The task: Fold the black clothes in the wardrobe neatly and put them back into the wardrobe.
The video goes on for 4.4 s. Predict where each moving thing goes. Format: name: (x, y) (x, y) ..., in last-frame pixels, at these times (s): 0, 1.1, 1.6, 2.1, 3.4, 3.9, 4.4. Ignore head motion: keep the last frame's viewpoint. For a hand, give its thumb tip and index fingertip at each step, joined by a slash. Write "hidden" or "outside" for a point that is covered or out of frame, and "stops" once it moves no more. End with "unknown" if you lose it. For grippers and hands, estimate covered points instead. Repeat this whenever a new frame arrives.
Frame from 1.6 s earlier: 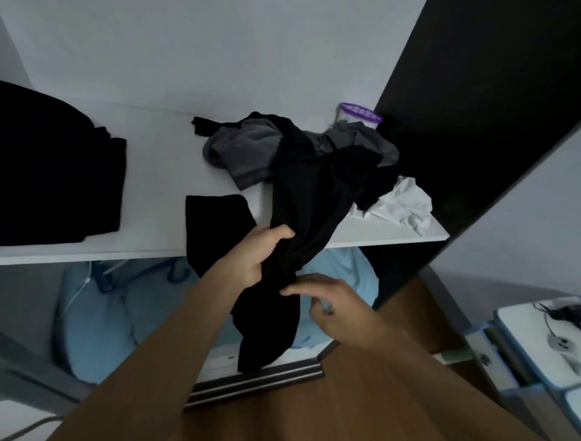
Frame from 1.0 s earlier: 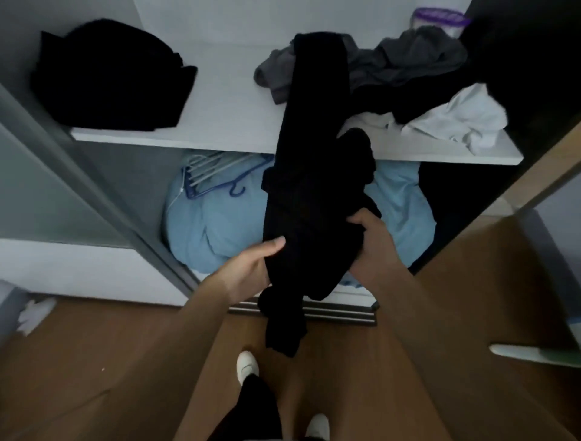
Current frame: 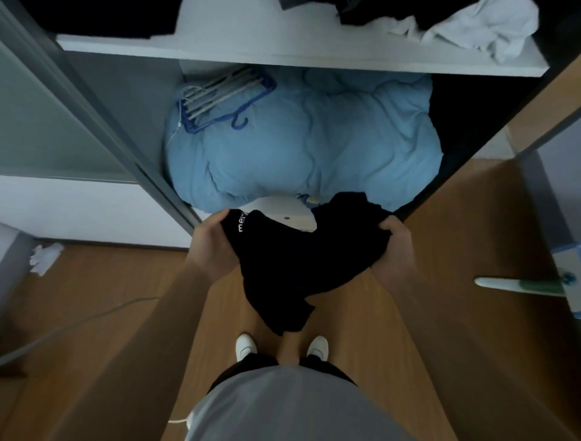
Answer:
black long-sleeved shirt: (300, 259) (241, 230) (248, 243) (248, 220) (268, 220) (264, 239) (265, 246)
left hand: (236, 209)/(255, 213) (237, 193)/(267, 178) (222, 175)/(238, 151) (227, 188)/(211, 195) (223, 138)/(230, 164) (266, 176)/(256, 201) (269, 169)/(257, 195)
right hand: (366, 225)/(365, 224) (264, 202)/(258, 164) (250, 195)/(259, 205) (258, 164)/(254, 169) (318, 197)/(326, 212) (280, 180)/(280, 191) (270, 203)/(255, 186)

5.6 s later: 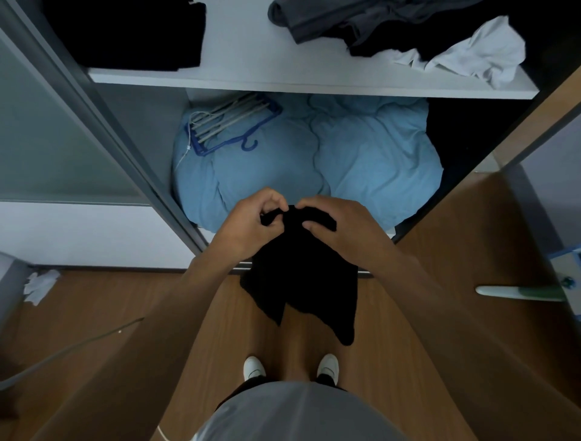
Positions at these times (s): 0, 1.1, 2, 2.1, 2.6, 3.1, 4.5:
black long-sleeved shirt: (301, 268) (303, 270) (298, 265) (297, 265) (304, 259) (293, 245) (297, 240)
left hand: (277, 220)/(283, 212) (265, 230)/(270, 234) (258, 255)/(273, 255) (262, 247)/(274, 248) (252, 227)/(258, 223) (252, 206)/(265, 206) (288, 210)/(294, 204)
right hand: (306, 222)/(297, 205) (300, 206)/(312, 213) (293, 218)/(286, 214) (296, 218)/(290, 213) (330, 215)/(316, 198) (333, 221)/(322, 223) (330, 202)/(309, 201)

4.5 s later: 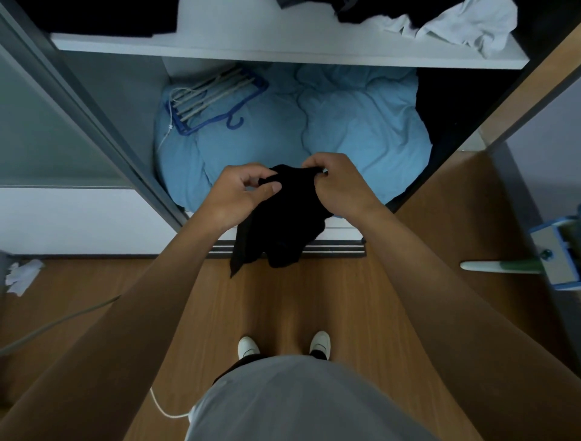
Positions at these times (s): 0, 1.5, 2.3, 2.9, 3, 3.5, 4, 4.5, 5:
black long-sleeved shirt: (286, 216) (288, 255) (288, 253) (277, 240) (276, 240) (287, 241) (287, 239) (290, 255) (298, 283)
left hand: (277, 185)/(283, 179) (238, 238)/(247, 239) (233, 248)/(245, 245) (205, 231)/(216, 233) (206, 226)/(219, 222) (220, 229)/(228, 219) (218, 231)/(221, 222) (217, 222)/(226, 217) (241, 238)/(251, 234)
right hand: (319, 176)/(298, 175) (282, 231)/(297, 232) (287, 199)/(282, 196) (297, 209)/(320, 219) (299, 209)/(322, 221) (306, 199)/(297, 193) (305, 204)/(297, 201) (290, 232)/(282, 234) (264, 234)/(268, 237)

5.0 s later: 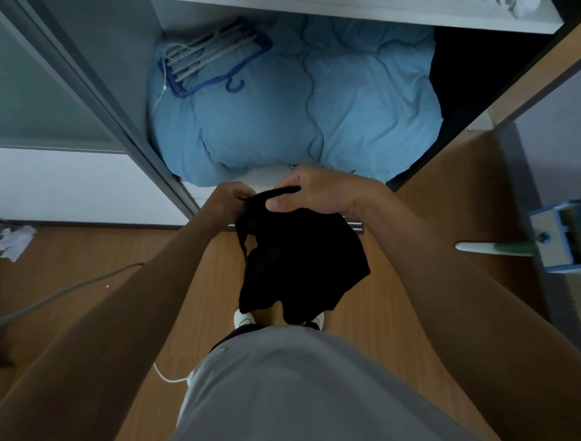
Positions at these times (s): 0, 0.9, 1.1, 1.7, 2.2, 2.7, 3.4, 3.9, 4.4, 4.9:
black long-sleeved shirt: (300, 256) (302, 207) (286, 208) (298, 203) (293, 196) (281, 193) (282, 206) (285, 211) (279, 224) (287, 228)
left hand: (241, 208)/(252, 204) (288, 190)/(286, 211) (271, 171)/(279, 180) (270, 168)/(277, 176) (272, 143)/(284, 152) (274, 147)/(287, 160) (265, 152)/(272, 162) (247, 167)/(252, 171) (229, 186)/(223, 178) (250, 218)/(267, 185)
right hand: (267, 203)/(270, 208) (290, 140)/(288, 145) (308, 151)/(308, 161) (334, 140)/(325, 150) (332, 188)/(324, 199) (273, 206)/(289, 177) (309, 166)/(301, 171) (343, 171)/(333, 173) (318, 196)/(323, 186) (314, 213)/(312, 188)

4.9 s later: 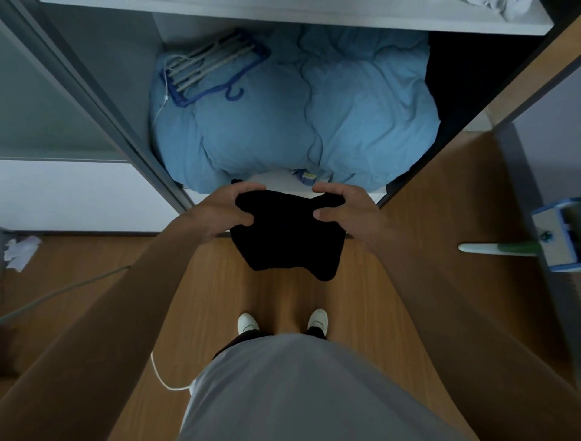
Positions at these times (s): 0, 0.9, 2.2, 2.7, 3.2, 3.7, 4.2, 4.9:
black long-sleeved shirt: (288, 231) (279, 234) (281, 208) (269, 211) (245, 205) (193, 149) outside outside
left hand: (251, 222)/(267, 189) (257, 198)/(255, 202) (249, 168)/(253, 171) (224, 161)/(234, 175) (223, 186)/(226, 160) (166, 141)/(165, 144) outside outside
right hand: (314, 216)/(311, 191) (309, 217)/(302, 195) (355, 165)/(312, 179) (320, 180)/(315, 168) (287, 207)/(296, 178) (270, 122)/(268, 115) outside outside

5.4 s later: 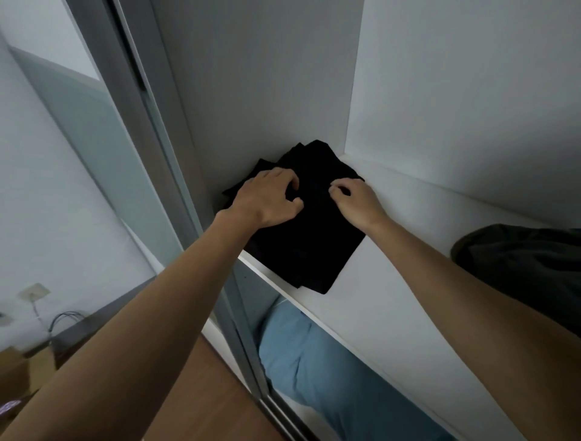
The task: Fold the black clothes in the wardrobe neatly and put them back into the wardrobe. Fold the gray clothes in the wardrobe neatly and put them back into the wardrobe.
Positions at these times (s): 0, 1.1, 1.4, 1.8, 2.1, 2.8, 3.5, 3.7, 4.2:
left hand: (300, 198)/(295, 187) (533, 257)/(538, 302) (551, 362)/outside outside outside outside outside outside outside
right hand: (330, 188)/(325, 188) outside/(561, 321) outside outside outside outside unknown

